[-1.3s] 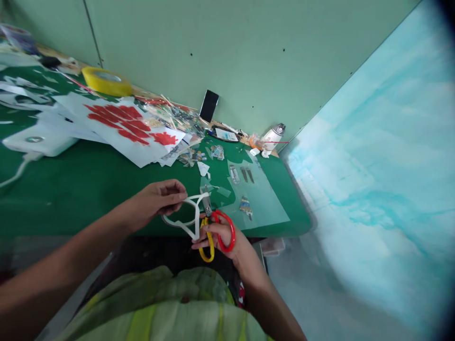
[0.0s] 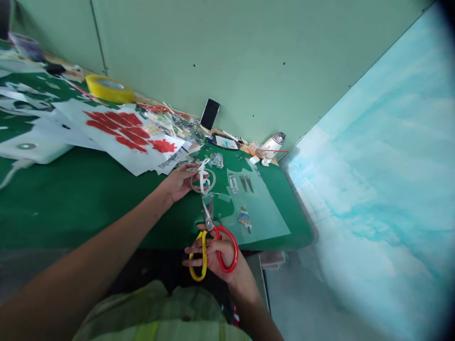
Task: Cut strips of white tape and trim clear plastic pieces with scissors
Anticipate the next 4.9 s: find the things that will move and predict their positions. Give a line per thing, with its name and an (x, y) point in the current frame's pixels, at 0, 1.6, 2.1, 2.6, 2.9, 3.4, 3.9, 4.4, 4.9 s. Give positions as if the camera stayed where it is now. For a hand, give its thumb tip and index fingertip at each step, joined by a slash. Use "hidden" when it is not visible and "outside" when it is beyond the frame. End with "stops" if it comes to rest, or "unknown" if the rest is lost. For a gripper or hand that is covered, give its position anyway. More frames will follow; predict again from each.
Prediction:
red and yellow scissors: (211, 237) (265, 255) (268, 258) (260, 259) (256, 257) (259, 258) (260, 261) (265, 271) (278, 267)
thin white tape roll: (203, 180) (229, 226) (239, 239) (219, 250) (221, 251) (218, 247) (218, 248) (223, 257) (239, 260)
white tape strip: (203, 176) (221, 210) (228, 222) (233, 220) (233, 219) (234, 214) (237, 219) (245, 231) (258, 239)
left hand: (200, 171)/(198, 167) (212, 217)/(203, 208) (217, 224)/(211, 222) (226, 224)/(227, 227) (232, 224)/(222, 229) (234, 220)/(227, 229) (234, 227)/(227, 235) (244, 244)/(232, 252) (256, 253)/(241, 263)
right hand: (208, 253)/(202, 225) (282, 276)/(236, 250) (293, 271)/(236, 255) (273, 261)/(230, 256) (263, 261)/(228, 250) (273, 279)/(233, 255) (281, 274)/(234, 256) (293, 276)/(242, 268) (307, 279)/(254, 262)

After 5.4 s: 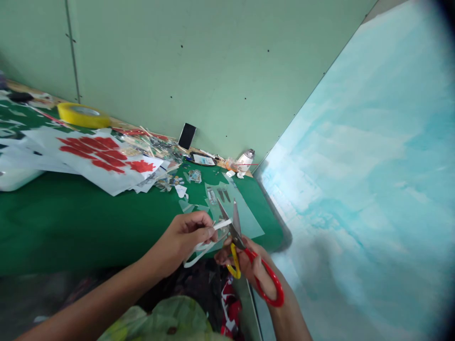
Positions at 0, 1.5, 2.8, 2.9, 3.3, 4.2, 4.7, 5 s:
red and yellow scissors: (242, 247) (268, 224) (260, 206) stops
thin white tape roll: (201, 250) (199, 231) (204, 204) (206, 206) (204, 209) (149, 187) (140, 192) (138, 192)
white tape strip: (222, 224) (180, 251) (201, 246) (203, 250) (204, 251) (204, 253) (204, 254) (254, 269)
left hand: (216, 230)/(211, 239) (202, 218)/(193, 229) (210, 214)/(202, 217) (209, 215)/(207, 218) (205, 221)/(214, 226) (155, 198)/(162, 185) (147, 200)/(153, 196) (170, 210)/(173, 209)
right hand: (257, 258)/(226, 246) (259, 215)/(263, 213) (218, 209)/(212, 217) (219, 211)/(212, 221) (211, 218)/(208, 221) (262, 284)/(261, 284) (197, 261)/(191, 279) (255, 291)/(250, 306)

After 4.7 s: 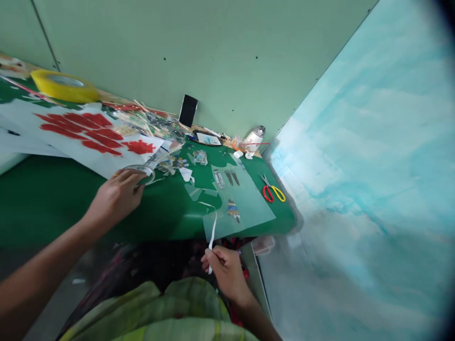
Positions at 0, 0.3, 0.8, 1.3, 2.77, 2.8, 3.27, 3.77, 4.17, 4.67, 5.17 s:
red and yellow scissors: (270, 189) (270, 189) (270, 189) (270, 189) (270, 189) (270, 189) (267, 188) (269, 194) (272, 204) (244, 213) (249, 207)
white tape strip: (213, 238) (264, 250) hidden hidden hidden hidden hidden hidden hidden hidden hidden
small clear plastic piece: (193, 192) (193, 192) (193, 192) (190, 190) (199, 187) (199, 188) (201, 181) (200, 180) (215, 194) (216, 199) (210, 207)
left hand: (147, 185)/(153, 180) (174, 195)/(177, 194) (177, 199)/(181, 200) (177, 201)/(182, 201) (199, 193)/(193, 198) (199, 194)/(193, 198) (198, 184)/(194, 187) (195, 180)/(195, 185) (212, 189)/(210, 194) (211, 197)/(210, 201) (206, 207)/(204, 212)
right hand: (207, 249)/(201, 265) (267, 275)/(261, 287) (214, 206)/(214, 203) (192, 198)/(197, 189) (234, 191)/(231, 189) (241, 189)/(238, 188) (266, 189)/(268, 187) unknown

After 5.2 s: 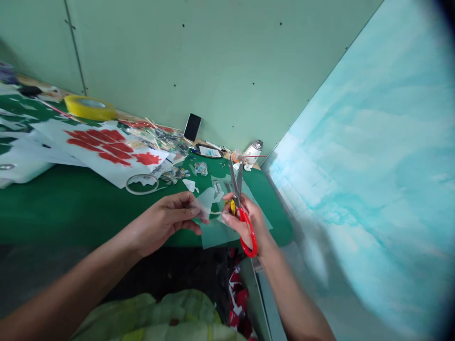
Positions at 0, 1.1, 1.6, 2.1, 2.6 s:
red and yellow scissors: (240, 210) (227, 254) (226, 258) (227, 259) (226, 262)
small clear plastic piece: (204, 204) (217, 195) (215, 197) (212, 195) (216, 203)
left hand: (203, 209)/(201, 214) (218, 203)/(211, 207) (217, 206)/(212, 211) (209, 204)/(207, 208) (217, 212)/(212, 217)
right hand: (223, 217)/(224, 201) (216, 261)/(212, 237) (210, 267)/(215, 240) (211, 268)/(217, 241) (209, 266)/(220, 240)

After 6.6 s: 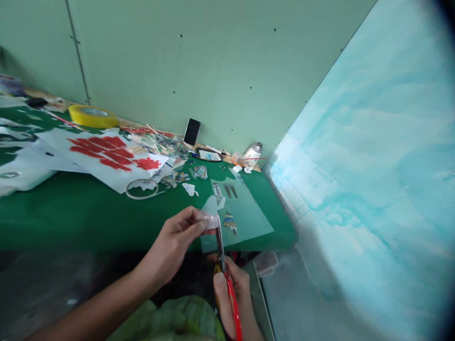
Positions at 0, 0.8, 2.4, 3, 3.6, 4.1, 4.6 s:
red and yellow scissors: (224, 267) (263, 220) (265, 205) stops
small clear plastic piece: (209, 214) (186, 197) (172, 201) (199, 161) (217, 178) (218, 183) (217, 184)
left hand: (212, 220)/(205, 228) (188, 204)/(183, 209) (174, 207)/(171, 209) (202, 161)/(198, 165) (218, 180)/(217, 182) (218, 184)/(217, 187) (216, 186)/(215, 187)
right hand: (217, 274)/(208, 262) (254, 217)/(259, 215) (245, 290)/(240, 286) (256, 201)/(254, 205) (257, 160)/(259, 160) (250, 149)/(252, 149) (260, 151)/(262, 153)

